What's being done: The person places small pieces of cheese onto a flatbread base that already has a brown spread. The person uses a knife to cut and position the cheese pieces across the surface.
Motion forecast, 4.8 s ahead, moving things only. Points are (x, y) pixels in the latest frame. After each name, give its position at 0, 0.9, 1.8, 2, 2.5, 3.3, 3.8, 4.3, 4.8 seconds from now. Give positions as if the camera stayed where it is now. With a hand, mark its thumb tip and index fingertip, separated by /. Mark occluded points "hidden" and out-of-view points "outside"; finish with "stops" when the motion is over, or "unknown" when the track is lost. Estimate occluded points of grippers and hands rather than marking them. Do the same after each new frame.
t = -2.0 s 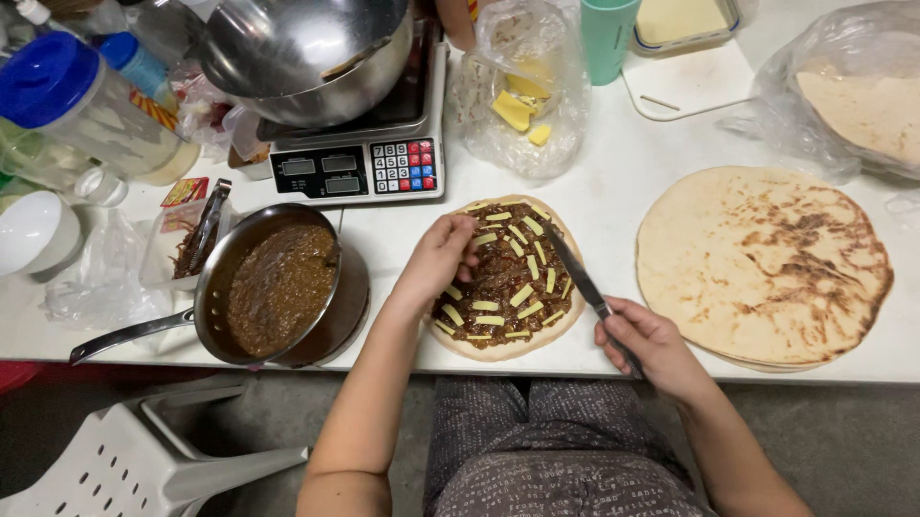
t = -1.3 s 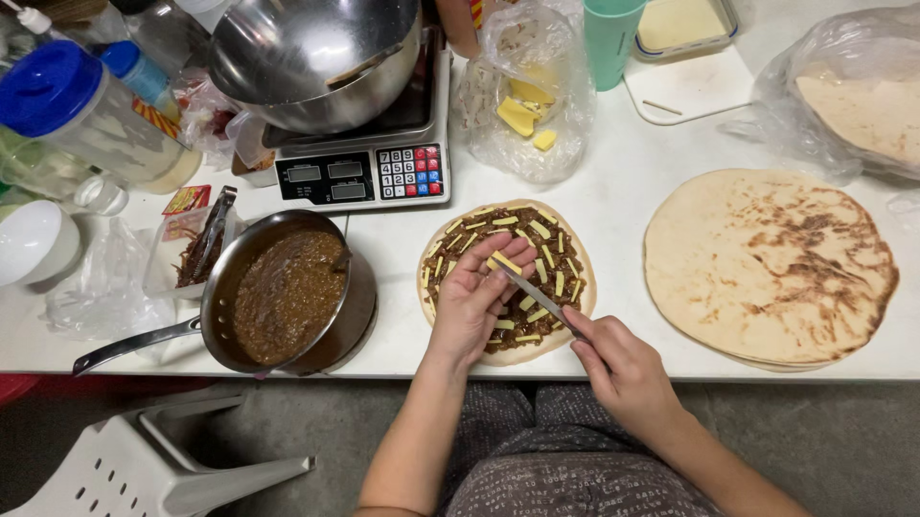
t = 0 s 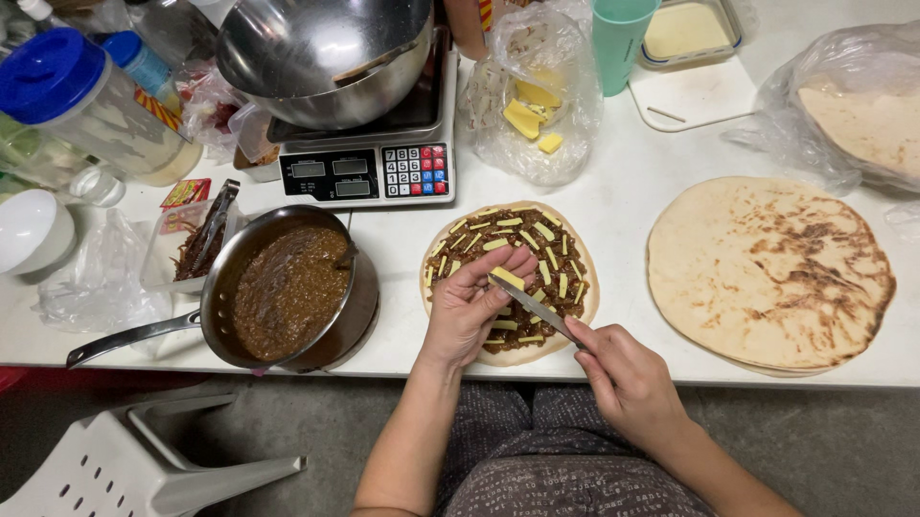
table knife with dark handle: (553, 319) (558, 304) (551, 360) (564, 342) (607, 306) (600, 305) (547, 322) stops
small block of yellow cheese: (506, 277) (503, 282) (468, 322) (478, 314) (472, 292) (462, 258) (498, 274) (498, 284) (499, 286)
left hand: (509, 287)/(511, 247) (508, 282)/(509, 246) (483, 319)/(486, 315) (475, 302)/(479, 296) (449, 260)/(458, 250) (475, 259)/(481, 237) (498, 280)/(495, 241) (498, 294)/(494, 252) (502, 297)/(499, 255)
right hand: (578, 356)/(568, 319) (583, 335)/(571, 301) (576, 373)/(552, 368) (583, 361)/(566, 363) (624, 323)/(600, 307) (617, 324)/(594, 308) (573, 360)/(558, 319) (576, 363)/(558, 325) (581, 358)/(561, 320)

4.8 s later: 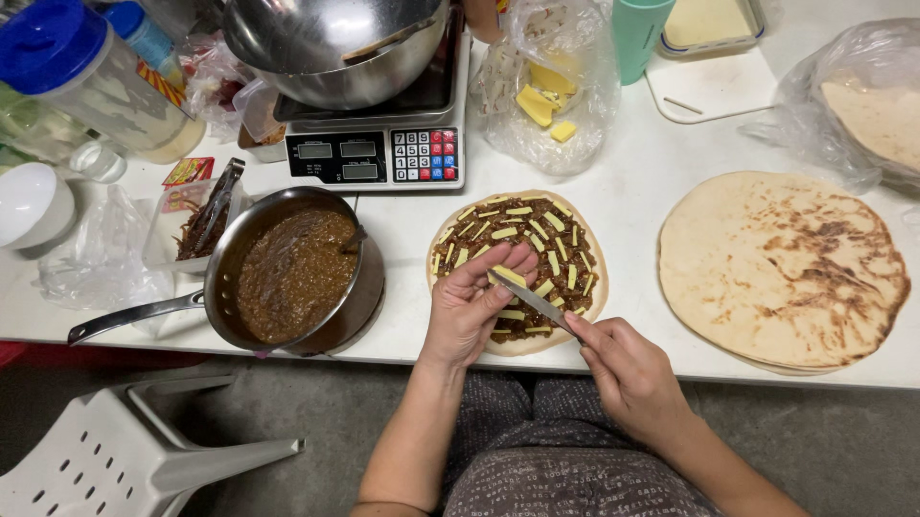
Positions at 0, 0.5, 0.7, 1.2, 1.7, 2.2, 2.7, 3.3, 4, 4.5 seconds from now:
table knife with dark handle: (555, 316) (562, 311) (559, 311) (574, 332) (566, 336) (608, 294) (611, 293) (592, 297) (559, 313) (560, 315)
small block of yellow cheese: (506, 276) (504, 278) (502, 266) (512, 296) (499, 305) hidden hidden (484, 266) (513, 267) (513, 269)
left hand: (509, 288)/(507, 245) (510, 286)/(512, 243) (499, 271)/(506, 234) (507, 279)/(514, 265) (496, 285)/(503, 280) (471, 272)/(481, 258) (474, 282)/(487, 274) (488, 258)/(502, 238) (511, 272)/(508, 244) (511, 277)/(507, 248)
right hand: (586, 351)/(568, 313) (592, 348)/(574, 310) (593, 351)/(575, 315) (604, 352)/(576, 334) (597, 350)/(566, 335) (627, 314)/(604, 294) (628, 313)/(607, 293) (613, 325)/(594, 300) (582, 351)/(573, 312) (585, 351)/(573, 314)

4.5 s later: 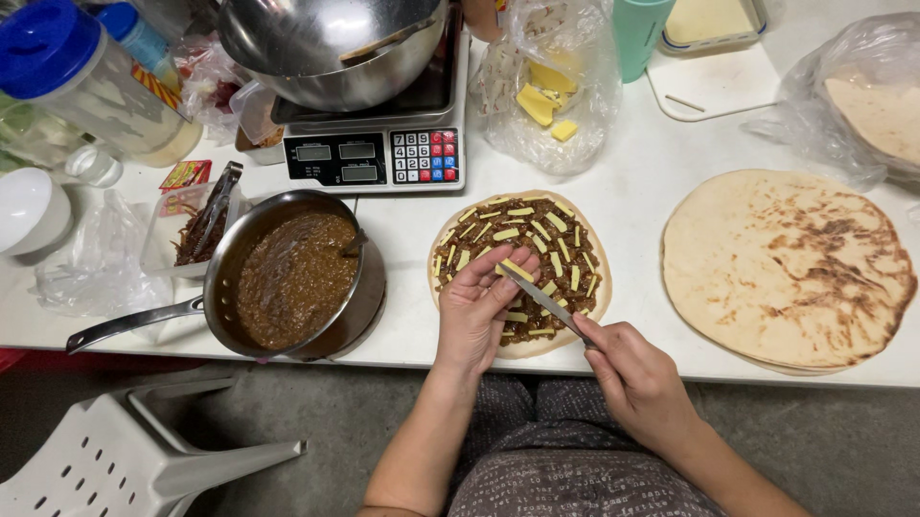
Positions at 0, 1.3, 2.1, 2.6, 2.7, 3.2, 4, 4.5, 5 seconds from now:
table knife with dark handle: (563, 316) (573, 329) (600, 308) (619, 292) (620, 292) (621, 293) (568, 311) (548, 325) (550, 323)
small block of yellow cheese: (515, 270) (509, 294) (509, 276) hidden hidden hidden (511, 262) (502, 280) (504, 284)
thin cheese strip: hidden (499, 275) (480, 278) (502, 281) (507, 281) (529, 284) stops
left hand: (513, 278)/(508, 249) (510, 274)/(520, 255) (502, 274)/(507, 261) (501, 284)/(530, 266) (505, 288)/(535, 268) (523, 269)/(522, 264) (513, 267)/(505, 230) (503, 289)/(480, 228) (506, 294)/(477, 228)
right hand: (589, 352)/(576, 315) (598, 350)/(572, 328) (622, 331)/(596, 318) (639, 312)/(616, 293) (638, 311)/(615, 292) (638, 311)/(616, 293) (584, 348)/(578, 308) (577, 363)/(568, 322) (579, 361)/(569, 321)

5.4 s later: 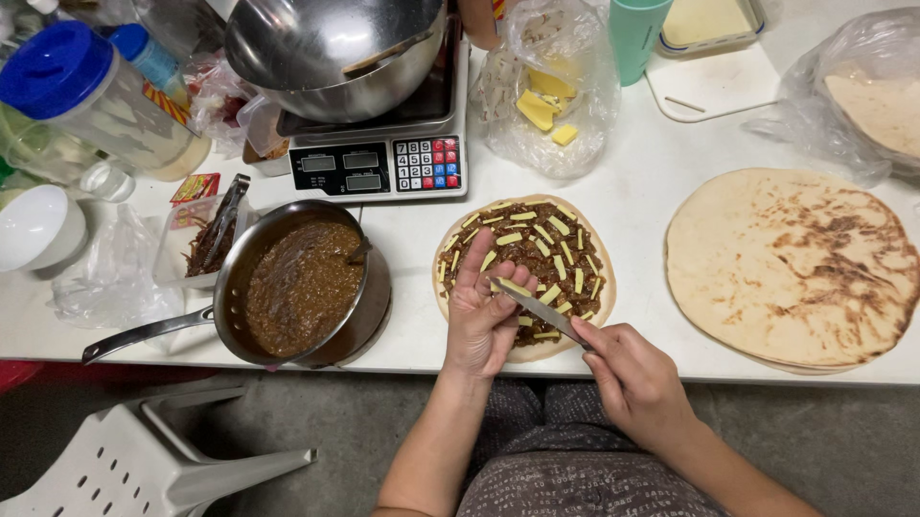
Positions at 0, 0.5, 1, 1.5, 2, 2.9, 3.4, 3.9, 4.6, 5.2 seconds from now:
table knife with dark handle: (558, 322) (567, 304) (570, 340) (581, 346) (622, 302) (621, 303) (622, 300) (607, 300) (564, 308) (564, 317)
small block of yellow cheese: (510, 289) (511, 299) (511, 309) (507, 285) (503, 262) (501, 265) (501, 266) (517, 256) (515, 260) (513, 271)
thin cheese strip: hidden (521, 270) hidden hidden hidden hidden (543, 269) stops
left hand: (513, 296)/(488, 236) (510, 276)/(499, 240) (510, 285)/(517, 278) (509, 293)/(518, 291) (531, 262)/(529, 256) (532, 273)/(522, 269) (528, 266)/(516, 256) (513, 259)/(516, 229) (511, 266)/(505, 241) (511, 280)/(501, 250)
right hand: (587, 354)/(574, 315) (593, 337)/(585, 305) (598, 363)/(570, 345) (612, 364)/(583, 350) (645, 325)/(621, 304) (641, 325)/(618, 308) (643, 323)/(620, 306) (627, 329)/(607, 307) (583, 346)/(582, 307) (586, 354)/(583, 313)

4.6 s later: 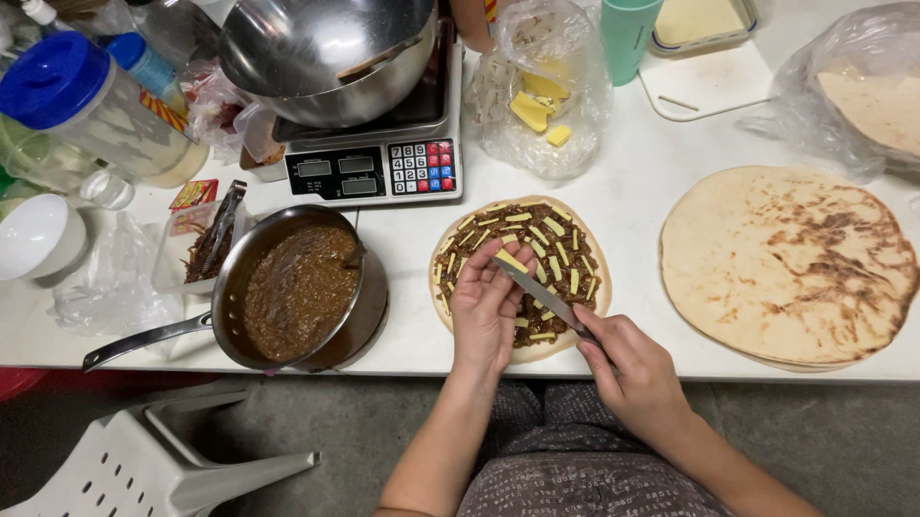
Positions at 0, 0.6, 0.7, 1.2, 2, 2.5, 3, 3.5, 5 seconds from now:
table knife with dark handle: (561, 309) (561, 318) (561, 318) (561, 319) (566, 309) (581, 325) (561, 352) (572, 353) (608, 299)
small block of yellow cheese: (512, 261) (510, 272) (510, 274) (510, 275) (506, 281) (500, 297) hidden hidden hidden
thin cheese strip: hidden hidden hidden hidden (515, 276) (498, 293) (482, 310) (488, 307) (510, 252)
left hand: (508, 267)/(501, 243) (508, 281)/(498, 252) (506, 282)/(497, 254) (505, 284)/(497, 257) (508, 286)/(502, 260) (494, 283)/(506, 258) (492, 314)/(495, 303) (499, 310)/(505, 305) (498, 246)/(507, 251)
right hand: (580, 346)/(579, 307) (583, 354)/(580, 313) (584, 355)/(580, 315) (588, 355)/(581, 316) (588, 342)/(580, 304) (592, 350)/(576, 319) (590, 370)/(567, 369) (605, 371)/(577, 365) (625, 326)/(606, 302)

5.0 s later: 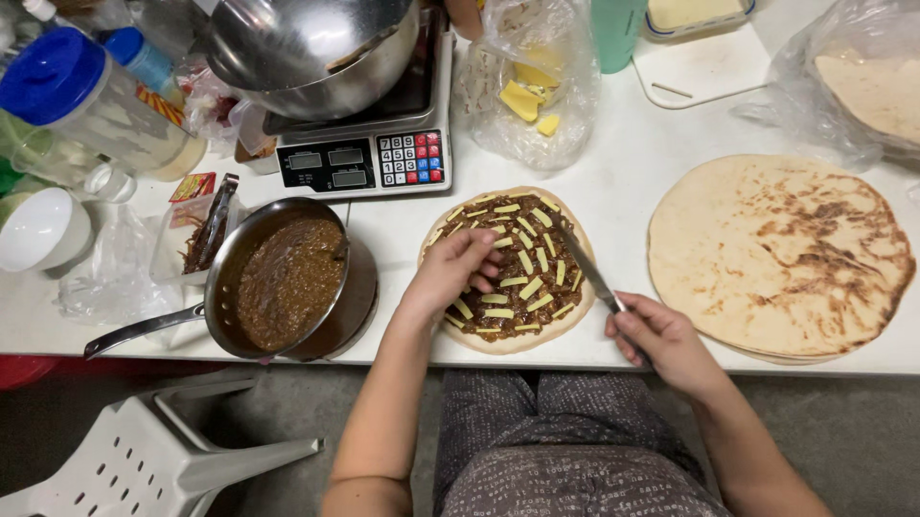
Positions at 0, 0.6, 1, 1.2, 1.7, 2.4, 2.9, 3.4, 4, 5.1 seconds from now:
table knife with dark handle: (602, 290) (554, 300) (550, 304) (551, 305) (556, 305) (565, 289) (551, 336) (573, 314) (612, 282) (612, 281)
small block of yellow cheese: hidden (505, 251) (506, 261) (506, 262) (508, 264) (504, 261) (490, 280) (477, 299) (479, 266) (459, 261)
thin cheese strip: hidden hidden hidden hidden hidden (519, 252) (473, 291) (451, 294) hidden (488, 269)
left hand: (491, 238)/(501, 242) (503, 255)/(499, 226) (503, 267)/(499, 235) (504, 271)/(500, 239) (505, 273)/(502, 244) (501, 261)/(503, 237) (485, 293)/(492, 284) (468, 290)/(475, 286) (499, 268)/(496, 263) (474, 255)/(470, 242)
right hand: (618, 318)/(600, 293) (572, 338)/(569, 298) (571, 342)/(567, 302) (573, 342)/(569, 304) (575, 338)/(569, 298) (584, 321)/(580, 286) (579, 354)/(556, 350) (595, 337)/(574, 338) (631, 304)/(609, 292) (626, 301)/(604, 290)

